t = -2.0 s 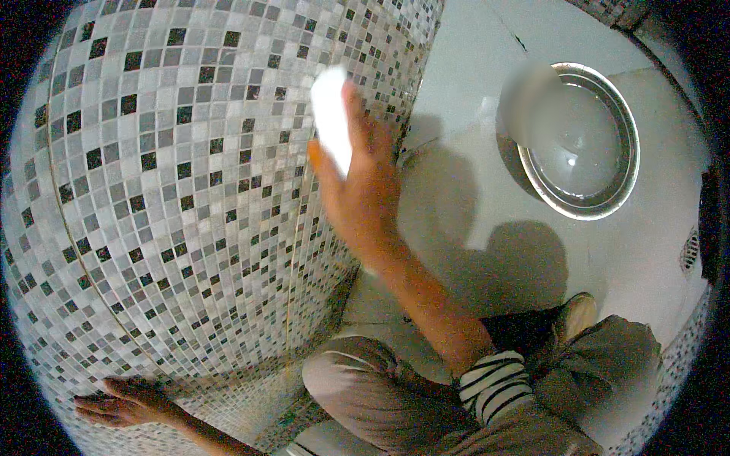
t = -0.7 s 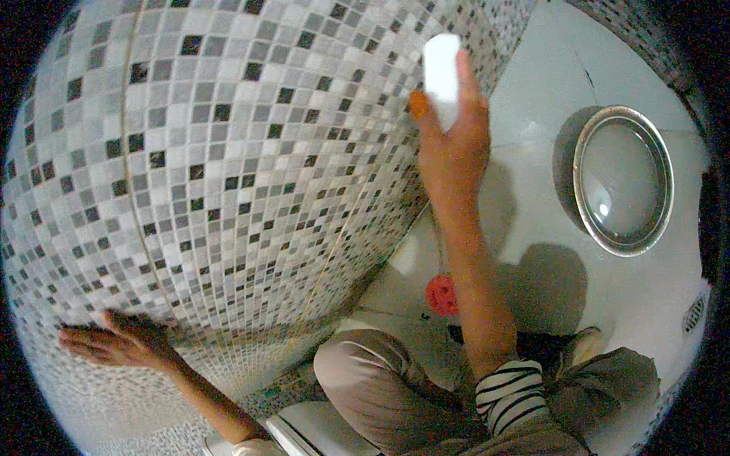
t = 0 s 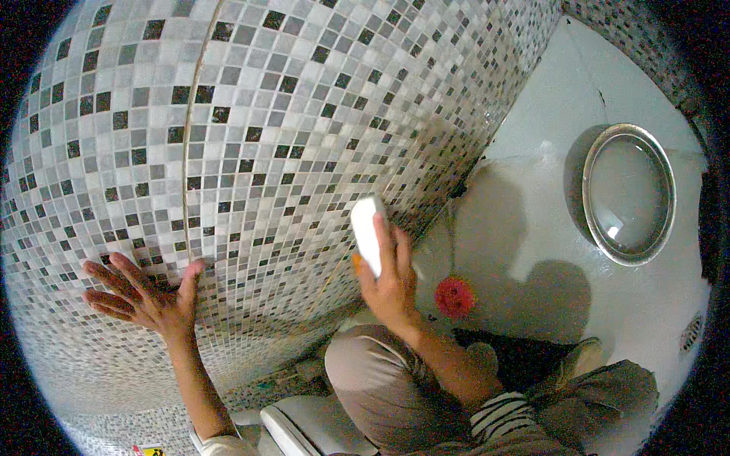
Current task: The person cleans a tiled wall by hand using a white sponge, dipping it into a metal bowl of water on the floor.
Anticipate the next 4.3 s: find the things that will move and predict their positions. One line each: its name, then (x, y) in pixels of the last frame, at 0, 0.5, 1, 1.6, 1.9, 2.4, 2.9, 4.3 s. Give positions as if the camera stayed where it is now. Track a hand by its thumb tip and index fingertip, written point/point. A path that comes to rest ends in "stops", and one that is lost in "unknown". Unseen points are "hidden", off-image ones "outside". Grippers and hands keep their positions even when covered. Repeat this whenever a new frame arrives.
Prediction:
white sponge: (367, 235) (411, 159) (437, 95) (367, 216) (395, 166) (479, 171) (556, 181) (451, 180)
left hand: (201, 264)/(111, 253) (185, 260)/(104, 260) (184, 261)/(105, 258) unknown
right hand: (365, 250)/(385, 208) (395, 184)/(431, 137) (409, 141)/(450, 91) (365, 230)/(391, 183) (381, 197)/(417, 145) (499, 164)/(497, 140) (585, 179)/(576, 161) (448, 188)/(467, 156)

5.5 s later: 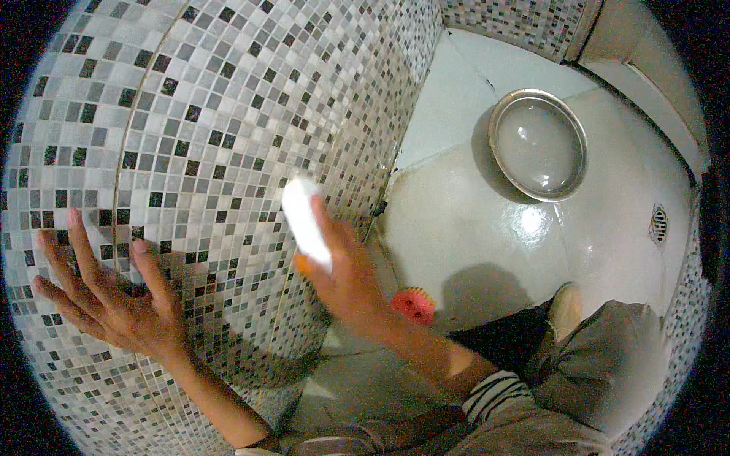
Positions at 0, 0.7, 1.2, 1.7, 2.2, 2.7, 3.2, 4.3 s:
white sponge: (306, 222) (316, 190) (321, 175) (354, 118) (335, 159) (333, 177) (370, 105) (331, 139)
right hand: (297, 247)/(316, 187) (315, 215)/(329, 155) (321, 203)/(333, 145) (340, 168)/(355, 112) (338, 195)/(344, 142) (333, 202)/(340, 150) (354, 143)/(366, 94) (334, 167)/(343, 112)

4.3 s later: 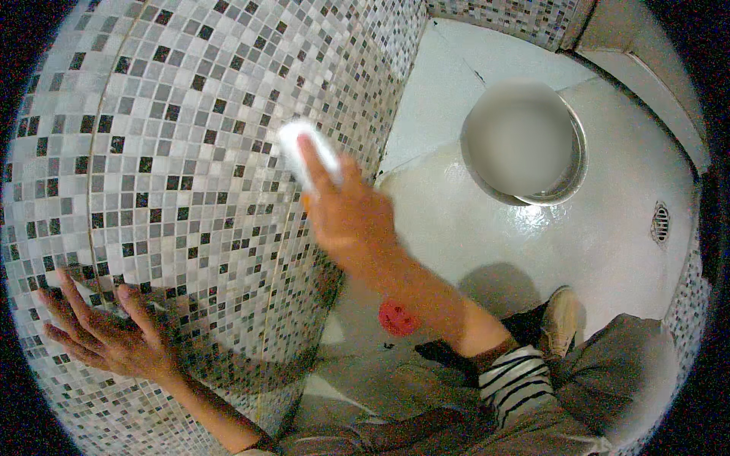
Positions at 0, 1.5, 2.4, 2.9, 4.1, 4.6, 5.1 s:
white sponge: (308, 155) (320, 191) (523, 144) (512, 160) (357, 198) (302, 203) (308, 190)
left hand: (109, 277)/(63, 268) (120, 277)/(66, 258) (122, 273)/(74, 251) (117, 276)/(71, 255) (121, 271)/(76, 250) (122, 274)/(75, 253) (124, 270)/(79, 247)
right hand: (313, 184)/(318, 127) (321, 220)/(321, 172) (519, 169)/(534, 140) (514, 175)/(527, 153) (369, 207)/(363, 181) (299, 230)/(313, 186) (307, 216)/(312, 173)

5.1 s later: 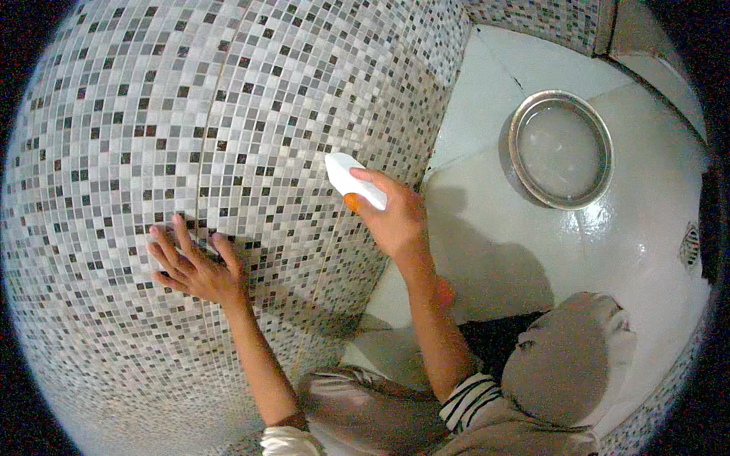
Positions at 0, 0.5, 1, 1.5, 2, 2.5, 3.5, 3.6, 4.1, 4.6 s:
white sponge: (355, 182) (332, 231) (331, 240) (331, 169) (324, 146) (340, 176) (312, 201) (323, 193) (343, 138) (339, 155)
left hand: (210, 231)/(176, 214) (232, 244)/(193, 238) (234, 241)/(194, 236) (232, 247)/(193, 241) unknown
right hand: (353, 202)/(359, 170) (333, 253)/(331, 221) (333, 263)/(328, 237) (332, 192)/(334, 162) (326, 175)/(322, 139) (343, 204)/(332, 185) (330, 227)/(305, 203) (335, 218)/(312, 197) (349, 171)/(331, 148) (344, 186)/(331, 157)

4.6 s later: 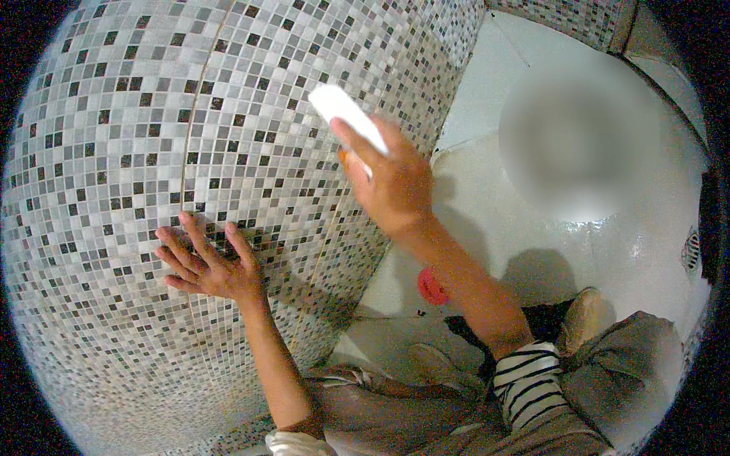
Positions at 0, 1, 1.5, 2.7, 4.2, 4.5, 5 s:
white sponge: (347, 124) (357, 186) (365, 174) (353, 160) (554, 144) (559, 139) (432, 132)
left hand: (224, 222)/(182, 214) (219, 228)/(177, 220) (221, 228)/(179, 222) (219, 231)/(177, 223) (248, 227)/(206, 213) (252, 223)/(212, 207) (358, 223)/(311, 177)
right hand: (350, 160)/(337, 126) (356, 207)/(358, 180) (364, 194)/(369, 169) (350, 181)/(352, 151) (554, 163)/(563, 141) (561, 160)/(567, 139) (469, 141)/(447, 136)

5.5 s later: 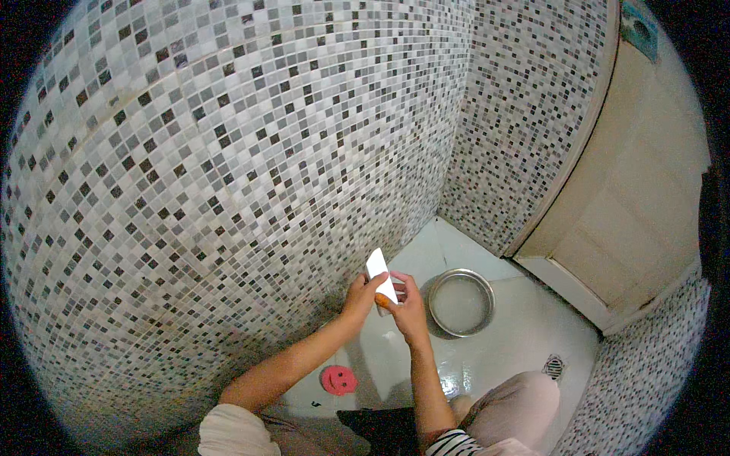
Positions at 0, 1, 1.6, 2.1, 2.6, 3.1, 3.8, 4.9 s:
white sponge: (381, 277) (371, 194) (334, 224) (288, 253) (283, 264) (312, 247) (272, 280) (371, 229)
left hand: (383, 274)/(380, 278) (352, 334)/(350, 319) (341, 333)/(342, 314) (338, 329)/(336, 309) (343, 326)/(344, 303) (340, 330)/(341, 310) (332, 329)/(334, 308) (343, 335)/(344, 317)
right hand: (379, 295)/(390, 276) (356, 206)/(379, 186) (326, 249)/(346, 208) (304, 282)/(301, 239) (297, 291)/(279, 256) (322, 277)/(305, 241) (291, 304)/(269, 272) (365, 246)/(372, 215)

